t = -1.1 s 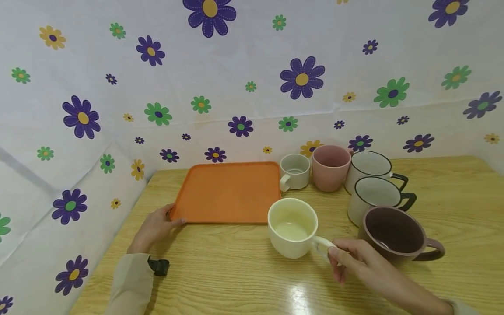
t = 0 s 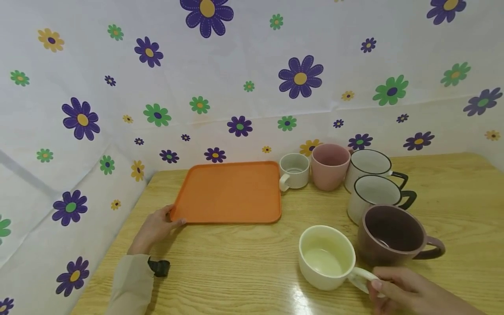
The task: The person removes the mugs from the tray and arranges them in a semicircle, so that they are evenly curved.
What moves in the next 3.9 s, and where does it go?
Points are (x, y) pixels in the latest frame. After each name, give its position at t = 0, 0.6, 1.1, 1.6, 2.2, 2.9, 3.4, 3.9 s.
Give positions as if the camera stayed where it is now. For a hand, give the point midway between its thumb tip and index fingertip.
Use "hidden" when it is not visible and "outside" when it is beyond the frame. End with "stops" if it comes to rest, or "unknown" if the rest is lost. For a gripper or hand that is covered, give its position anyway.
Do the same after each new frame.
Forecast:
cream mug: (326, 257) (332, 260) (340, 259) stops
white mug with black rim and handle: (375, 198) (375, 198) (375, 198) (375, 198) (375, 198) (382, 196) (387, 196) (387, 196)
right hand: (369, 285) (376, 283) (384, 282) (398, 272) (425, 205) (413, 199) (425, 207) (411, 240)

